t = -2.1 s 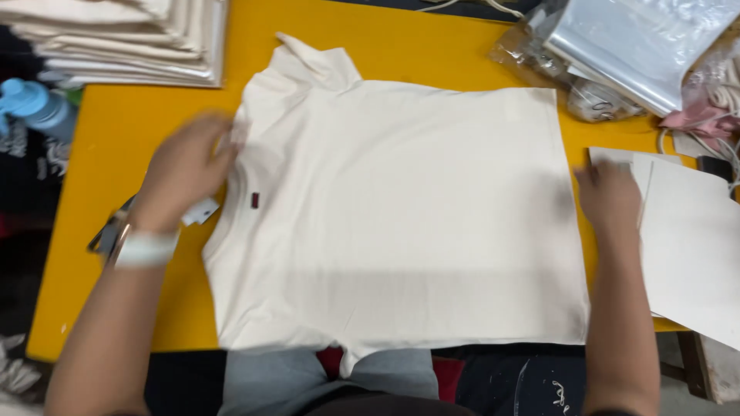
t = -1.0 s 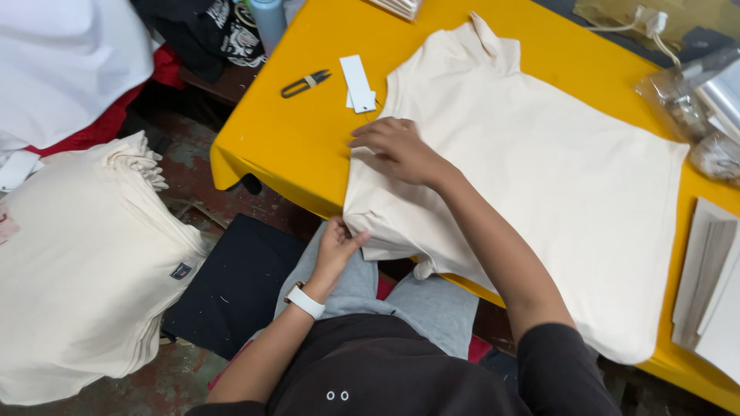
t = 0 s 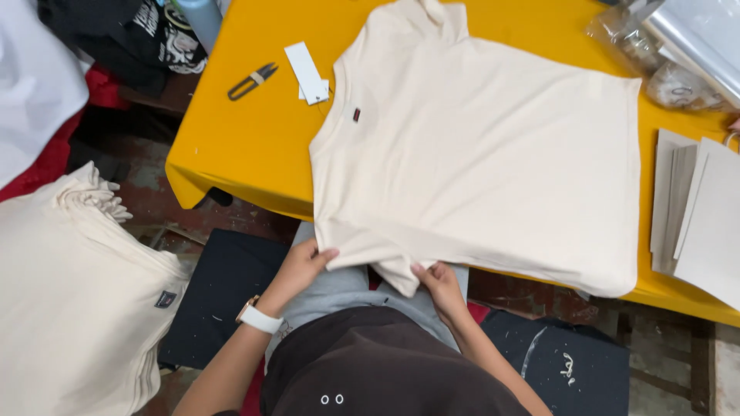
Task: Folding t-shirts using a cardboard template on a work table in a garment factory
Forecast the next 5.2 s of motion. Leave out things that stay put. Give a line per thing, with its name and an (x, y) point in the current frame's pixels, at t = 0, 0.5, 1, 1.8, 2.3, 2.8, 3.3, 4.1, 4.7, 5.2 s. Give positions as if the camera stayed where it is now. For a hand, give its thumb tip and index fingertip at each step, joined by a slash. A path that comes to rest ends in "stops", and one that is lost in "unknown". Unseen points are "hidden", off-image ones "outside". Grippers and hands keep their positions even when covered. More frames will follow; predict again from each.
cream t-shirt: (474, 162) (479, 154) (472, 165) (463, 146) (471, 142) stops
grey cardboard template sheet: (711, 220) (711, 220) (711, 220) (711, 220) (736, 227) (735, 166) outside (736, 223) (490, 179) (448, 162)
left hand: (338, 250)/(334, 254) (324, 178)/(319, 147) (355, 48)/(344, 46) (389, 58)/(368, 30) (432, 93)/(428, 51) (497, 243)/(511, 237) (488, 294)/(505, 287) (461, 292)/(475, 286) (454, 192)/(452, 181) (306, 207)/(294, 207)
right hand: (411, 262)/(413, 266) (594, 218)/(620, 211) outside (513, 29)/(537, 11) (664, 262)/(717, 242) outside outside (703, 233)/(694, 239) (534, 205)/(564, 153) (475, 124)/(478, 107)

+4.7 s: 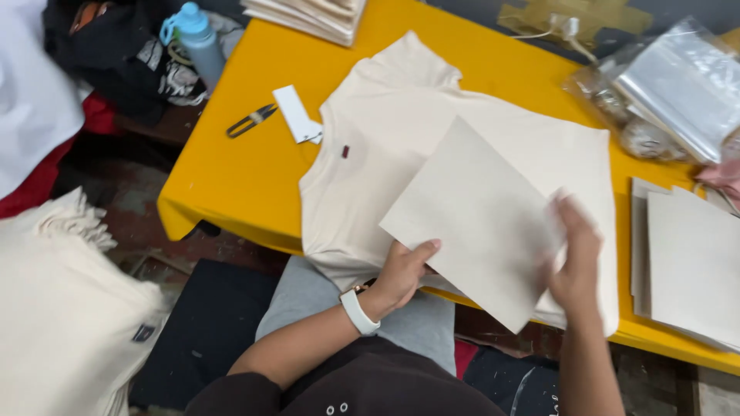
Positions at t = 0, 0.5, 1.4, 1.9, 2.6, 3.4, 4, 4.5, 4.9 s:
cream t-shirt: (457, 179) (457, 179) (457, 179) (457, 179) (457, 179) (473, 191) (467, 182) (458, 170) (449, 159)
grey cardboard template sheet: (476, 222) (432, 200) (391, 165) (380, 162) (394, 148) stops
left hand: (442, 238)/(440, 225) (296, 246)/(284, 245) (325, 177)/(322, 156) (303, 154)/(301, 161) (287, 194)/(284, 203) (371, 265)/(366, 250) (384, 136)/(368, 136) (379, 129)/(364, 138) (378, 130)/(366, 137)
right hand: (519, 256)/(546, 206) (462, 168)/(466, 153) (418, 131)/(417, 116) (367, 197)/(356, 152) (362, 208)/(350, 164) (370, 207)/(353, 170) (429, 208)/(419, 179) (561, 309)/(555, 298) (604, 229)/(608, 225)

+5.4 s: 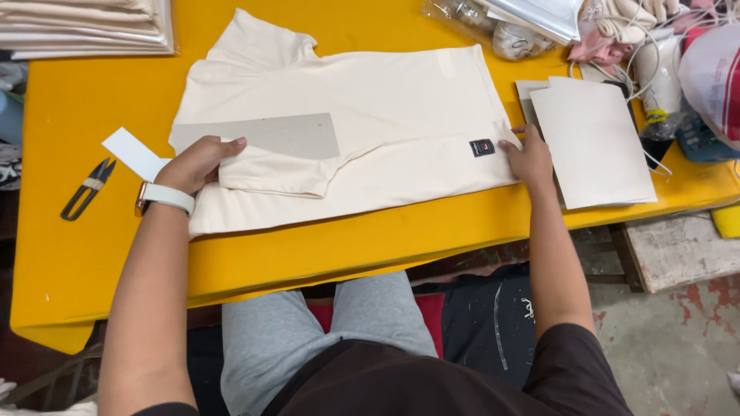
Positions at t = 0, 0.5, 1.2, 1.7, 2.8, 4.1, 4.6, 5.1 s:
cream t-shirt: (347, 129) (348, 135) (340, 128) (332, 130) (335, 139) (351, 172) stops
left hand: (246, 141)/(235, 148) (252, 140)/(242, 143) (225, 116)/(248, 135) (245, 157)/(231, 134) (242, 160)/(249, 130) (159, 126)/(199, 141) (122, 155)/(123, 156) (241, 171)/(222, 148)
right hand: (506, 137)/(517, 128) (311, 193)/(294, 186) (263, 131)/(264, 117) (292, 157)/(276, 135) (283, 162)/(278, 153) (260, 254)/(274, 242) (263, 255)/(276, 245) (272, 259)/(272, 245)

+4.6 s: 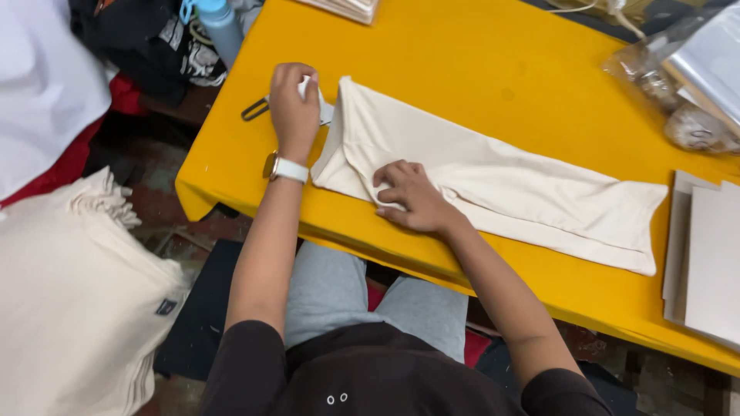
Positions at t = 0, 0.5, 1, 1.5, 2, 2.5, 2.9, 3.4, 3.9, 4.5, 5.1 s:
cream t-shirt: (480, 185) (483, 180) (476, 175) (478, 173) (487, 174) (491, 179) (488, 173) (482, 175) (475, 177) (372, 143) (456, 182)
left hand: (315, 83)/(316, 84) (401, 134)/(395, 108) (430, 146)/(414, 105) (433, 145)/(417, 104) (411, 132)/(415, 110) (397, 108)/(402, 114) (393, 124)/(379, 82) (397, 131)/(395, 121) (429, 160)/(419, 135) (419, 158)/(413, 139) (393, 157)/(400, 154)
right hand: (377, 212)/(387, 210) (378, 219)/(382, 208) (644, 192)/(647, 172) (627, 233)/(624, 216) (616, 187)/(629, 173) (456, 156)/(447, 148) (460, 136)/(475, 100) (571, 156)/(598, 145) (607, 169)/(641, 151) (473, 127)/(476, 126) (537, 222)/(538, 218)

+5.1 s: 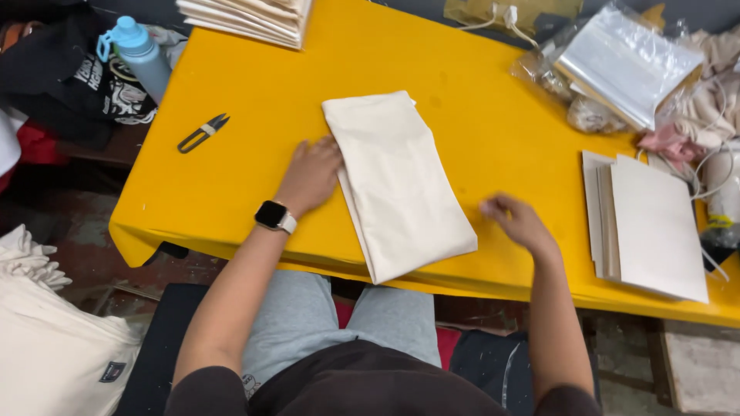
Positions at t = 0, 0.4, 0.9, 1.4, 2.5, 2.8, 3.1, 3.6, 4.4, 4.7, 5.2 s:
cream t-shirt: (401, 187) (386, 186) (376, 183) (389, 170) (379, 170) (380, 171) (377, 170) (373, 168) (382, 178) (433, 61) (436, 179)
left hand: (338, 171)/(344, 167) (343, 137)/(329, 140) (360, 149)/(358, 128) (420, 232)/(414, 197) (321, 139)/(321, 139) (338, 130)/(323, 139) (324, 130)/(322, 132) (322, 126)/(320, 128) (319, 112)/(304, 109) (370, 2)/(346, 4) (393, 236)/(397, 221)
right hand: (477, 211)/(478, 208) (412, 123)/(416, 117) (407, 113)/(414, 113) (433, 242)/(417, 219) (413, 120)/(414, 117) (428, 123)/(425, 121) (417, 126)/(414, 116) (407, 113)/(407, 110) (426, 99)/(438, 87) (539, 6)/(555, 6) (453, 259)/(452, 248)

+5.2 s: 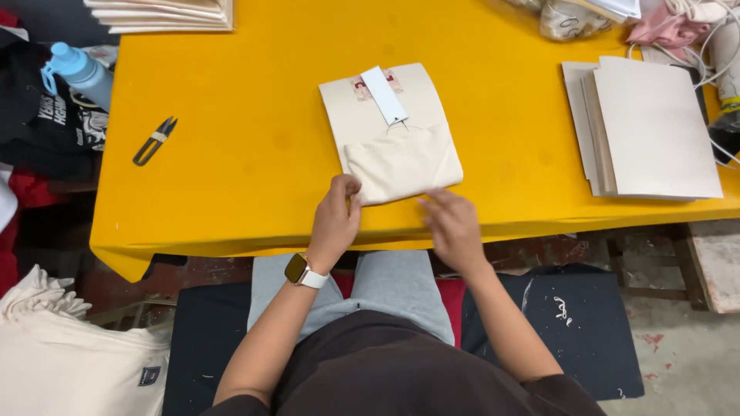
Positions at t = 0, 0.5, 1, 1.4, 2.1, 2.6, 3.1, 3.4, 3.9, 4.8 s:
cream t-shirt: (390, 133) (391, 142) (384, 125) (379, 126) stops
left hand: (361, 201)/(360, 185) (384, 178)/(384, 179) (381, 176)/(380, 178) (376, 189)/(377, 187) (437, 172)/(441, 166) (391, 216)/(379, 199) (351, 206)/(353, 205) (356, 206)/(355, 206) (352, 207)/(354, 209) (374, 196)/(383, 175)
right hand: (428, 210)/(425, 199) (411, 228)/(408, 209) (376, 194)/(386, 187) (385, 191)/(382, 182) (458, 171)/(454, 171) (433, 203)/(423, 193) (368, 188)/(380, 183) (447, 176)/(444, 174) (454, 175)/(463, 162) (450, 180)/(450, 182)

